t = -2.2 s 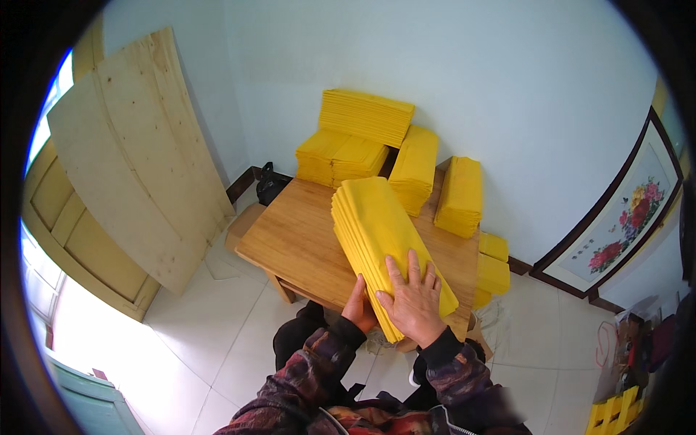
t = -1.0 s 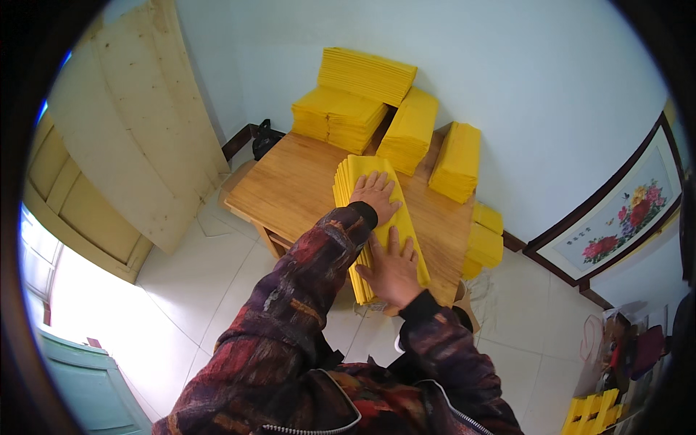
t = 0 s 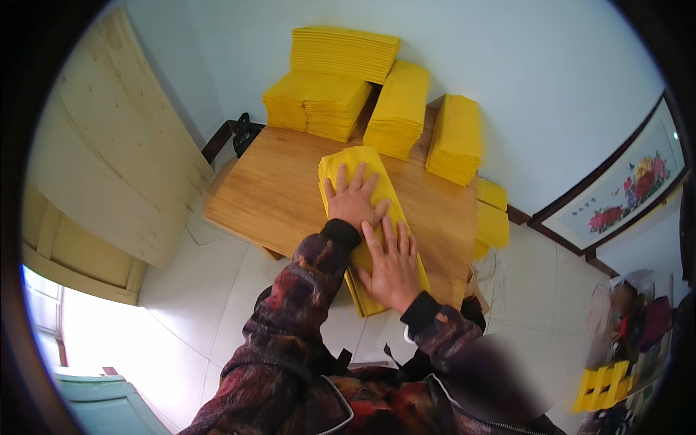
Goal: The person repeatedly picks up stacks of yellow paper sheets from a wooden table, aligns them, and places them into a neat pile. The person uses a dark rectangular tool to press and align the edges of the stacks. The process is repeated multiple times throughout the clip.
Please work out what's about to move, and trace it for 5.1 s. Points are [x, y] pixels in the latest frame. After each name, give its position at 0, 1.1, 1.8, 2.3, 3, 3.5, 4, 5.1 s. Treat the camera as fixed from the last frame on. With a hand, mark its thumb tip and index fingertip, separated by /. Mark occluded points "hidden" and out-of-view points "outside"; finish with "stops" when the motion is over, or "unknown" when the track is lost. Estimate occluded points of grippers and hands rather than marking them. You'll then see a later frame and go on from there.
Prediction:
stack of folded yellow paper: [372, 226] [419, 227] [420, 226] [422, 228] [409, 227] [401, 232] [424, 232] [427, 217]
long dark red wooden stamp: hidden hidden hidden hidden [468, 308] [468, 308] [450, 322] [450, 326]
left hand: [385, 202]/[373, 174] [405, 210]/[395, 201] [396, 201]/[394, 195] [450, 193]/[449, 168] [426, 189]/[426, 171] [413, 198]/[416, 173] [428, 213]/[426, 182] [425, 223]/[420, 184]
right hand: [361, 267]/[367, 223] [433, 244]/[440, 219] [410, 217]/[420, 192] [402, 232]/[410, 207] [395, 220]/[406, 198] [493, 290]/[490, 281] [448, 322]/[452, 326] [447, 324]/[448, 330]

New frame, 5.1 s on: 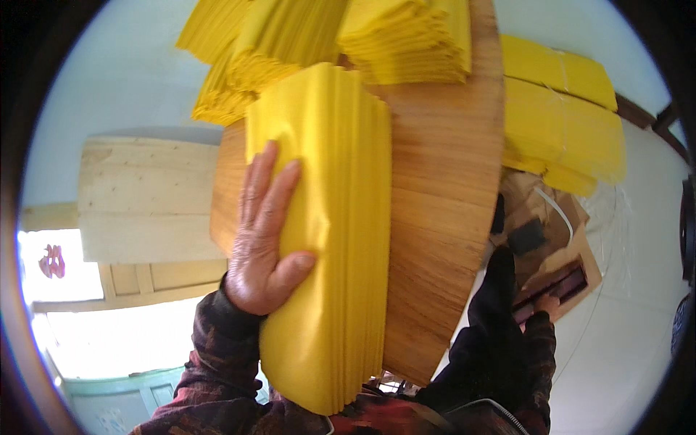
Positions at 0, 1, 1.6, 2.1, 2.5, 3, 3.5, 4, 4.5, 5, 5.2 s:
stack of folded yellow paper: [324, 234] [317, 261] [300, 279] [296, 275] [298, 277] [287, 283] [323, 255] [348, 240] [332, 230] [349, 238] [345, 244]
long dark red wooden stamp: [549, 294] [637, 307] [363, 184] [378, 194] [368, 215] [361, 217] [349, 216] [352, 168] [307, 202] [332, 191] [362, 182]
left hand: [311, 253]/[291, 169] [328, 350]/[306, 294] [332, 372]/[299, 340] [338, 377]/[296, 346] [335, 377]/[294, 348] [319, 379]/[290, 359] [310, 288]/[312, 273] [319, 275]/[326, 267] [317, 269]/[321, 261] [324, 273]/[330, 263] [319, 277]/[319, 272]
right hand: [545, 291]/[546, 298] [639, 345]/[630, 341] [253, 232]/[305, 207] [280, 228]/[328, 201] [285, 241]/[327, 228] [287, 232]/[324, 222] [276, 238]/[310, 223] [183, 238]/[281, 236] [227, 240]/[270, 219] [235, 218]/[292, 229] [245, 226]/[306, 235]

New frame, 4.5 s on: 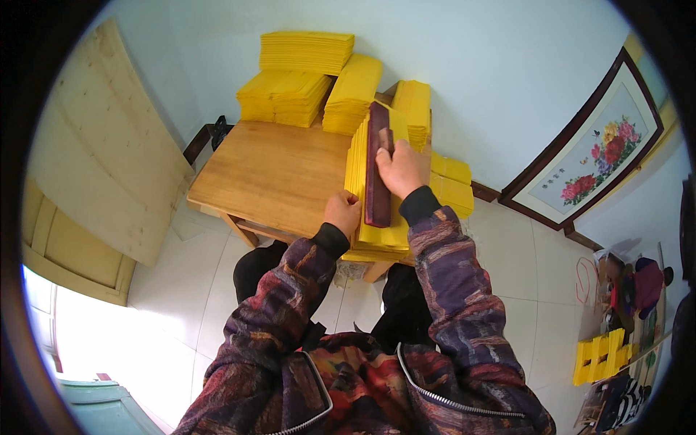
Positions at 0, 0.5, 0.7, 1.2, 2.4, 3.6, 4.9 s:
long dark red wooden stamp: [378, 164] [389, 163] [405, 162] [398, 164] [429, 191] [419, 182] [422, 183]
left hand: [359, 201]/[355, 201] [360, 206]/[356, 206] [359, 205]/[355, 206] [391, 258]/[397, 246] [367, 183]/[356, 181] [373, 181]/[368, 180] [372, 178]/[368, 165]
right hand: [382, 151]/[397, 154] [397, 146]/[401, 159] [413, 147]/[413, 159] [406, 150]/[411, 161] [445, 188]/[430, 180] [439, 176]/[423, 172] [440, 180]/[424, 173]

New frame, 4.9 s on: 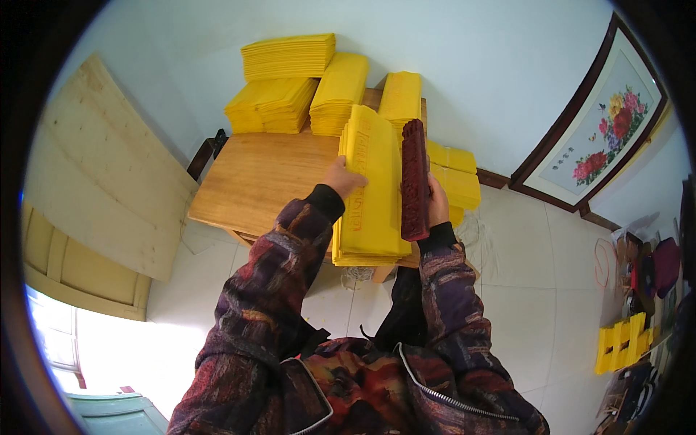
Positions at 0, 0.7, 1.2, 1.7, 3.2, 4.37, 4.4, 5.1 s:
long dark red wooden stamp: [414, 179] [413, 182] [416, 182] [415, 184] [414, 186] [424, 179] [422, 179] [396, 178]
folded yellow paper sheet: [370, 182] [287, 181] [277, 200] [284, 198] [281, 195] stops
left hand: [363, 179]/[359, 165] [279, 180]/[278, 168] [272, 203]/[268, 195] [267, 190]/[253, 178] [292, 189]/[287, 175] [290, 190]/[282, 175] [293, 190]/[283, 172] [369, 240]/[360, 209]
right hand: [433, 174]/[415, 168] [429, 177]/[414, 171] [431, 176]/[414, 174] [425, 177]/[415, 178] [414, 190]/[415, 184] [438, 166]/[436, 179] [435, 167]/[434, 179] [398, 166]/[411, 168]

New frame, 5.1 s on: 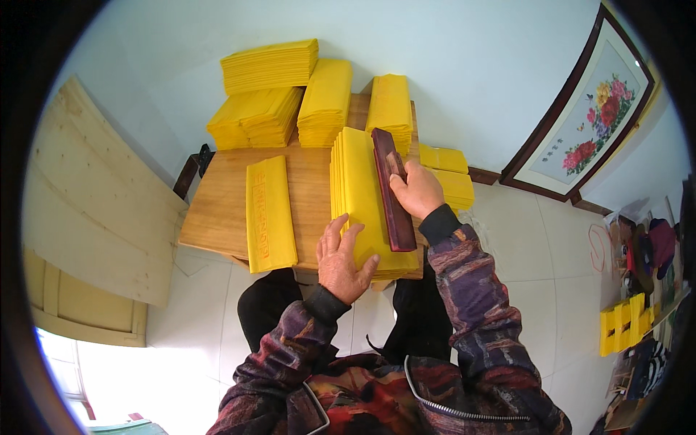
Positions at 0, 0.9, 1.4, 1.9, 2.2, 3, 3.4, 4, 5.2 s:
long dark red wooden stamp: [393, 189] [374, 199] [375, 198] [404, 170] [453, 200] [406, 207] [406, 207] [411, 204] [419, 206]
folded yellow paper sheet: hidden hidden hidden [364, 198] [364, 198] [364, 198] [361, 196] [304, 221] [254, 254]
left hand: [371, 258]/[359, 227] [365, 264]/[355, 236] [364, 260]/[354, 235] [361, 255]/[349, 231] [359, 247]/[348, 226] [342, 203]/[326, 186] [342, 196]/[341, 190] [279, 228]/[283, 212] [240, 264]/[236, 242]
right hand: [394, 177]/[407, 178] [372, 190]/[387, 192] [369, 188]/[383, 186] [413, 155]/[410, 169] [457, 199]/[452, 186] [421, 201]/[405, 195] [421, 201]/[404, 197] [425, 198]/[408, 192] [435, 198]/[416, 192]

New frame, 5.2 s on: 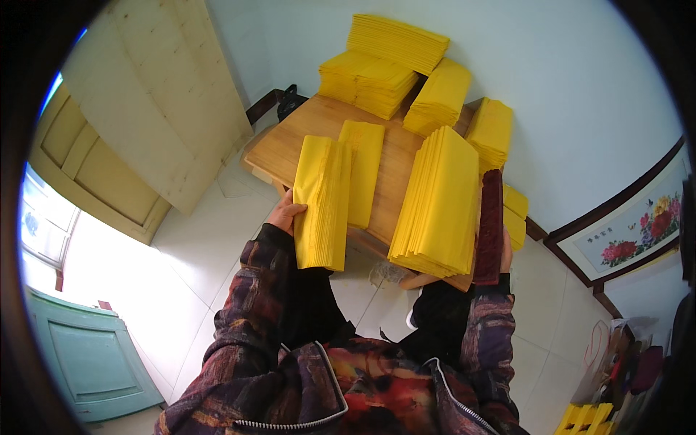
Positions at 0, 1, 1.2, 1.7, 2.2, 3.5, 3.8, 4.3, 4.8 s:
stack of folded yellow paper: [438, 203] [438, 203] [438, 203] [438, 203] [440, 200] [425, 193] [437, 195] [445, 199] [445, 198]
long dark red wooden stamp: [489, 227] [490, 228] [490, 228] [481, 222] [511, 249] [444, 333] [448, 330] [514, 297] [499, 205]
folded yellow paper sheet: [322, 202] [347, 173] [347, 174] [353, 169] stops
left hand: [305, 205]/[308, 184] [332, 165]/[336, 154] [334, 169]/[336, 157] [391, 193]/[392, 168] [421, 241]/[430, 212] [407, 267]/[401, 229] [420, 262]/[412, 226] [436, 255]/[433, 221] [435, 258]/[440, 230]
right hand: [506, 226]/[492, 214] [506, 228]/[490, 215] [501, 230]/[490, 217] [495, 225]/[483, 216] [523, 254]/[515, 244] [438, 330]/[440, 337] [442, 327]/[445, 332] [519, 301]/[515, 302] [514, 203]/[507, 213]

